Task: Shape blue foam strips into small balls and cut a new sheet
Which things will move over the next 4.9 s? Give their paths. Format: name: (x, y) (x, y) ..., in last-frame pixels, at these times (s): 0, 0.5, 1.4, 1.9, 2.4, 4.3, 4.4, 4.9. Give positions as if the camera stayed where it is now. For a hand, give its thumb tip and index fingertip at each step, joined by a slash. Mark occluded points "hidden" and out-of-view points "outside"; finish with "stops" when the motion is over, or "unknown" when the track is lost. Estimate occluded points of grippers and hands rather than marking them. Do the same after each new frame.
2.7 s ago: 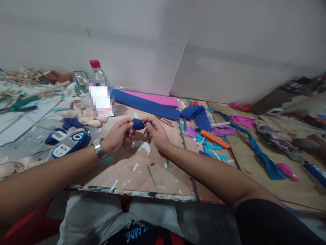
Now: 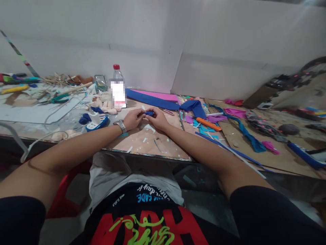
small blue foam ball: (149, 113) (149, 115) (148, 117) (148, 116) (148, 117) hidden (141, 93) hidden
right hand: (146, 116)/(146, 112) (146, 117)/(145, 115) (144, 118)/(144, 117) (145, 118)/(144, 118) (144, 119)/(144, 118) (121, 95)/(120, 93) (137, 95)/(137, 94) (151, 105)/(152, 101)

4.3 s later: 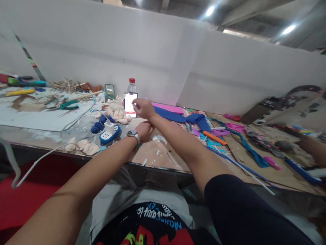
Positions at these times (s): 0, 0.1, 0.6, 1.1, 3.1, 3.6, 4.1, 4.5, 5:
long blue foam sheet: (164, 114) (164, 114) (156, 110) (158, 110) (154, 138) (151, 142) (155, 144) stops
right hand: (135, 106)/(132, 104) (149, 106)/(147, 105) (159, 116)/(159, 112) (162, 113)/(163, 109) (165, 119)/(161, 119) (164, 124)/(158, 124) (162, 125)/(160, 126) stops

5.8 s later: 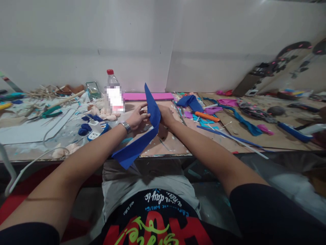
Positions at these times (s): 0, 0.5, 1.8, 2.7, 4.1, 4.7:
long blue foam sheet: (151, 131) (148, 130) (145, 122) (153, 122) hidden (150, 121)
pink-handled scissors: hidden (160, 107) hidden hidden (167, 106) (166, 106)
left hand: (151, 115)/(149, 104) (149, 115)/(148, 104) (145, 112)/(142, 99) (144, 115)/(143, 106) unknown
right hand: (154, 113)/(150, 110) (157, 109)/(153, 107) (158, 109)/(157, 100) (159, 111)/(159, 103) (169, 111)/(168, 110) (162, 107)/(165, 107)

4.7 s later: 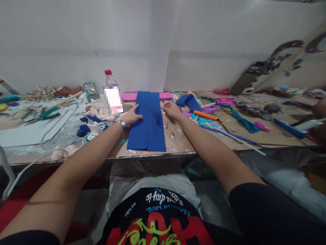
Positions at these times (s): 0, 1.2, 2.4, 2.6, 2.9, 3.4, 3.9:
long blue foam sheet: (149, 121) (149, 125) (147, 118) (148, 116) (149, 117) (150, 116) (150, 109)
left hand: (143, 118)/(140, 104) (143, 119)/(148, 109) (139, 115)/(139, 107) (143, 115)/(141, 107) (143, 115)/(142, 103) (143, 111)/(143, 104) (146, 113)/(145, 107)
right hand: (161, 107)/(164, 107) (162, 105)/(163, 103) (161, 105)/(164, 108) (159, 106)/(162, 110) (159, 105)/(162, 110) (160, 101)/(161, 105) (162, 100)/(163, 103)

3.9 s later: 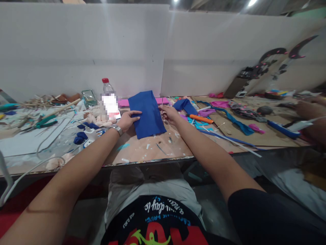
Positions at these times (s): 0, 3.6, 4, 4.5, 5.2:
long blue foam sheet: (147, 114) (139, 107) stops
pink-handled scissors: (162, 110) (155, 127) (156, 128) (155, 127) (155, 125)
left hand: (142, 118)/(142, 112) (133, 117)/(138, 111) (132, 116)/(137, 110) (135, 117)/(140, 111) (135, 117)/(139, 111)
right hand: (158, 105)/(159, 108) (156, 130)/(156, 132) (158, 131)/(157, 133) (157, 128)/(155, 130) (155, 126)/(155, 128)

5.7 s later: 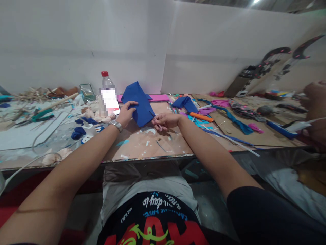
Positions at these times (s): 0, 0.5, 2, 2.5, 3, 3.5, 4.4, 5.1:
long blue foam sheet: (139, 104) (139, 104) (140, 105) (140, 105) (141, 105) (139, 105) (147, 111) (145, 111)
right hand: (155, 122)/(154, 125) (156, 123)/(155, 126) (155, 121)/(154, 124) (155, 122)/(155, 124) (154, 120)/(156, 124) (148, 121)/(151, 124) (155, 123)/(155, 131) (150, 118)/(151, 130)

